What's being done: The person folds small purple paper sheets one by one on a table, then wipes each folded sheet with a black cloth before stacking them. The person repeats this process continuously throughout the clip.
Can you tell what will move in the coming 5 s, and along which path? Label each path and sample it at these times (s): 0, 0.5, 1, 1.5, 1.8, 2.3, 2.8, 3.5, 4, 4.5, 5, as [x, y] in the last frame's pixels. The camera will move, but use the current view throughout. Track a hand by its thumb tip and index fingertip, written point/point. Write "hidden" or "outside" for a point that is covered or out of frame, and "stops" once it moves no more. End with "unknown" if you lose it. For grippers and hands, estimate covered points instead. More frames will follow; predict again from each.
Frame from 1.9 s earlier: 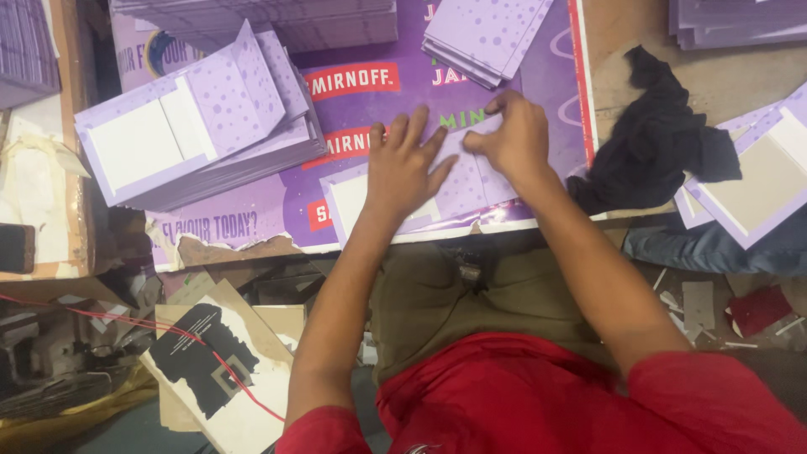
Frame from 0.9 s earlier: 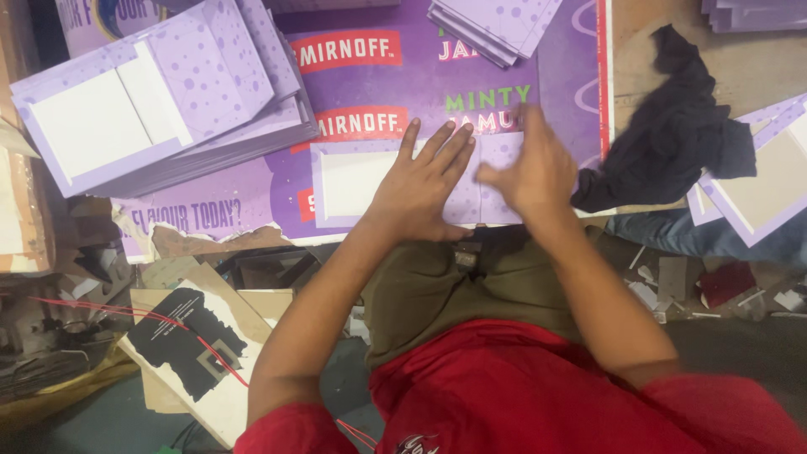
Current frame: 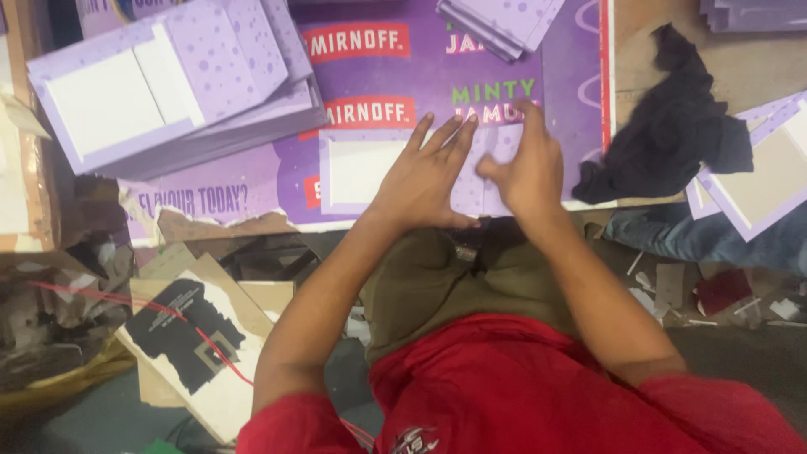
purple dotted sheet with white panel: [422, 170] [418, 173] [444, 171] [426, 185] [440, 174] [445, 175] [443, 175] [441, 176] [446, 172] stops
left hand: [473, 227]/[468, 118] [478, 222]/[466, 127] [474, 212]/[449, 147] [458, 219]/[444, 148] [466, 223]/[437, 138] [470, 229]/[437, 131] stops
right hand: [485, 158]/[517, 105] [491, 198]/[502, 163] [496, 178]/[508, 157] [470, 203]/[478, 179] [494, 185]/[511, 163] [499, 201]/[539, 160] [466, 187]/[477, 172] [476, 224]/[491, 200] [475, 211]/[486, 194] [452, 137]/[467, 130] [465, 186]/[473, 175]

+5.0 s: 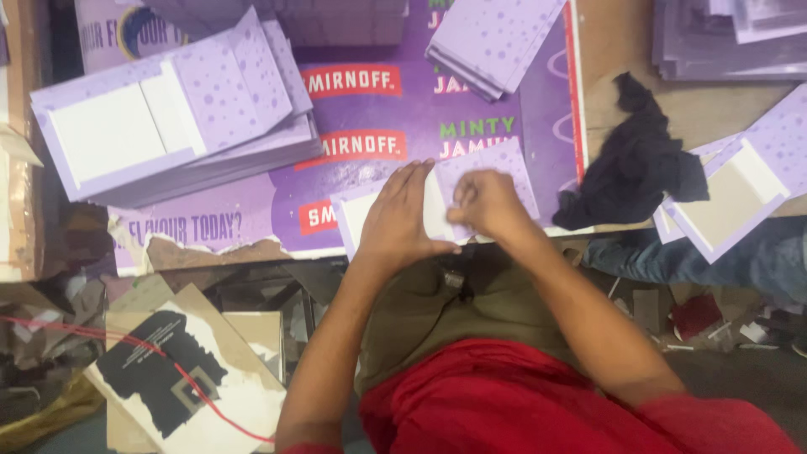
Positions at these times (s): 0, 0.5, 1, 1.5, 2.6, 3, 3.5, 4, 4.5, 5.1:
purple dotted sheet with white panel: [435, 199] [434, 202] [436, 198] [434, 197] [414, 205] [437, 192] [288, 149] [171, 102] [157, 102] [157, 102]
purple dotted sheet with white panel: [499, 25] [499, 25] [499, 25] [499, 25] [499, 25] [499, 25] [499, 25] [499, 25] outside outside
left hand: [455, 253]/[427, 162] [455, 250]/[427, 165] [458, 250]/[430, 163] [454, 251]/[429, 167] [460, 248]/[447, 194] [457, 245]/[433, 170] [344, 211]/[300, 101] [232, 190]/[192, 40] [487, 44]/outside [485, 28]/[458, 7]
right hand: [452, 216]/[458, 205] [458, 242]/[463, 230] [459, 218]/[464, 207] [458, 220]/[467, 212] [442, 234]/[440, 191] [494, 191]/[491, 172] [498, 216]/[490, 170] [496, 177]/[500, 161] [505, 64]/[522, 50] [501, 69]/[509, 55]

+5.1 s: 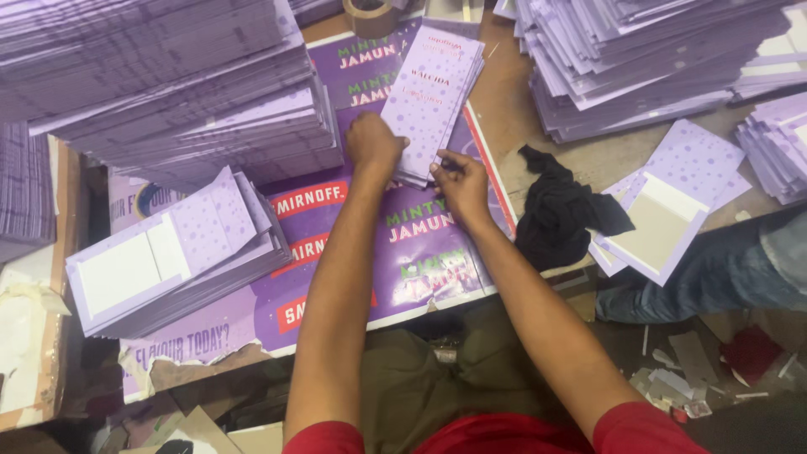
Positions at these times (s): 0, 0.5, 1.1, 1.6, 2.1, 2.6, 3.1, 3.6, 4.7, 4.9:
purple dotted sheet with white panel: [432, 101] [428, 104] [417, 193] [376, 298] [377, 297] [374, 300] [382, 289] [358, 308] [382, 297] [383, 292]
left hand: [409, 145]/[385, 136] [405, 141]/[373, 131] [367, 251]/[382, 217] [419, 341]/[390, 277] [441, 311]/[404, 250] [440, 310]/[402, 249] [417, 304]/[391, 267] [407, 313]/[397, 278] [408, 282]/[374, 253] [401, 258]/[375, 242]
right hand: [431, 171]/[437, 158] [432, 172]/[439, 160] [513, 161]/[470, 143] [442, 270]/[450, 246] [420, 247]/[434, 223] [441, 294]/[441, 273] [463, 270]/[456, 258] [394, 338]/[384, 312] [442, 292]/[445, 276] [441, 291]/[442, 280]

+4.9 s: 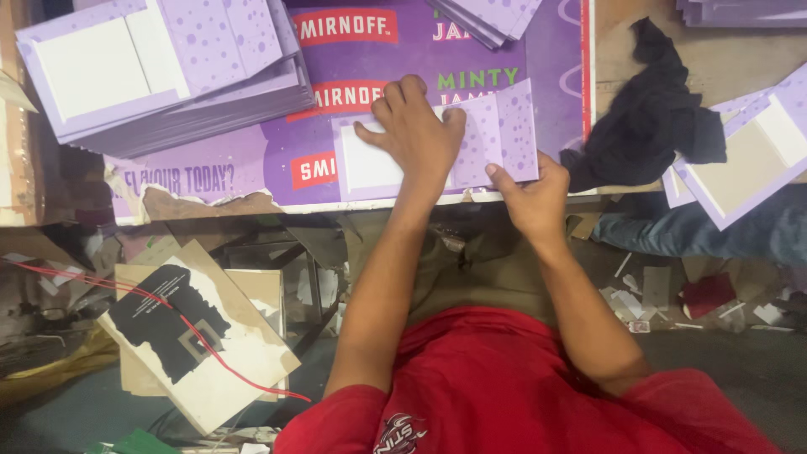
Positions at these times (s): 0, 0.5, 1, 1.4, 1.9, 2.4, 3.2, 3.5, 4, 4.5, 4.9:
purple dotted sheet with white panel: [436, 146] [434, 143] [436, 147] [430, 151] [513, 110] [429, 147] [430, 141] [349, 125] [137, 45] [121, 47] [121, 47]
purple dotted sheet with white panel: [494, 8] [494, 8] [494, 8] [494, 8] [494, 8] [494, 8] [494, 8] [494, 8] outside outside [446, 136]
left hand: [450, 117]/[424, 90] [456, 200]/[454, 126] [437, 185]/[392, 110] [374, 156]/[348, 134] [540, 85]/[495, 80] [354, 162]/[353, 142] [355, 167]/[349, 147] [223, 173]/[173, 154] [18, 47]/outside [431, 61]/[418, 44] [344, 98]/[389, 91]
right hand: [493, 164]/[497, 152] [491, 160]/[497, 152] [471, 168]/[481, 134] [459, 178]/[450, 150] [484, 166]/[484, 118] [457, 164]/[454, 143] [473, 200]/[490, 199] [514, 189]/[527, 182] outside [527, 15]/[544, 0] [527, 172]/[506, 160]

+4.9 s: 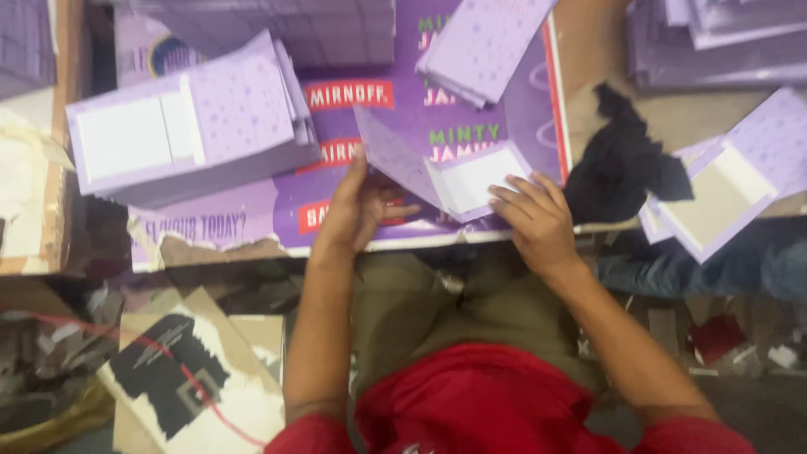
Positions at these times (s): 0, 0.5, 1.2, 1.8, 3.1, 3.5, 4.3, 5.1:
purple dotted sheet with white panel: [444, 183] [433, 195] [428, 181] [415, 198] [389, 211] [425, 181] [402, 191] [411, 194]
left hand: [355, 153]/[392, 145] [366, 210]/[354, 183] [477, 294]/[470, 286] [437, 176]/[417, 148] [419, 164]/[404, 140] [414, 171]/[392, 159] [410, 151]/[400, 144] [460, 200]/[432, 118]
right hand: [518, 213]/[498, 203] [511, 210]/[515, 182] [497, 216]/[499, 189] [478, 175]/[485, 145] [450, 177]/[433, 145] [482, 159]/[485, 133] [447, 201]/[441, 166] [463, 216]/[469, 177]

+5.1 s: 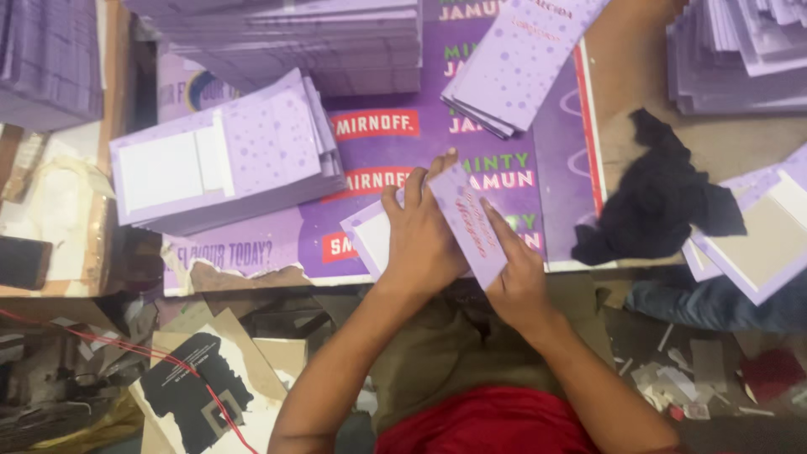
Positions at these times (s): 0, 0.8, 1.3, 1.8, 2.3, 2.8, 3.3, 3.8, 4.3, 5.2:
purple dotted sheet with white panel: [435, 227] [224, 156] [207, 147] stops
purple dotted sheet with grey panel: [527, 44] [527, 44] [547, 18] [498, 162] [463, 245] [445, 230] [428, 222] [418, 221] [439, 221] [432, 215]
left hand: [486, 233]/[459, 153] [237, 211]/[234, 99] [499, 89]/[471, 55] [379, 117]/[452, 115] [398, 276]/[411, 242] [516, 308]/[523, 299] [483, 243]/[447, 177] [481, 230]/[443, 170] [455, 243]/[428, 185] [454, 246]/[411, 174]
right hand: [489, 247]/[496, 208] [479, 204]/[487, 194] [522, 109]/[534, 109] [574, 196]/[564, 185] [541, 206]/[543, 192] [547, 267]/[556, 232] [486, 188]/[507, 170] [490, 219]/[504, 208] [500, 200]/[498, 192] [482, 210]/[483, 205]

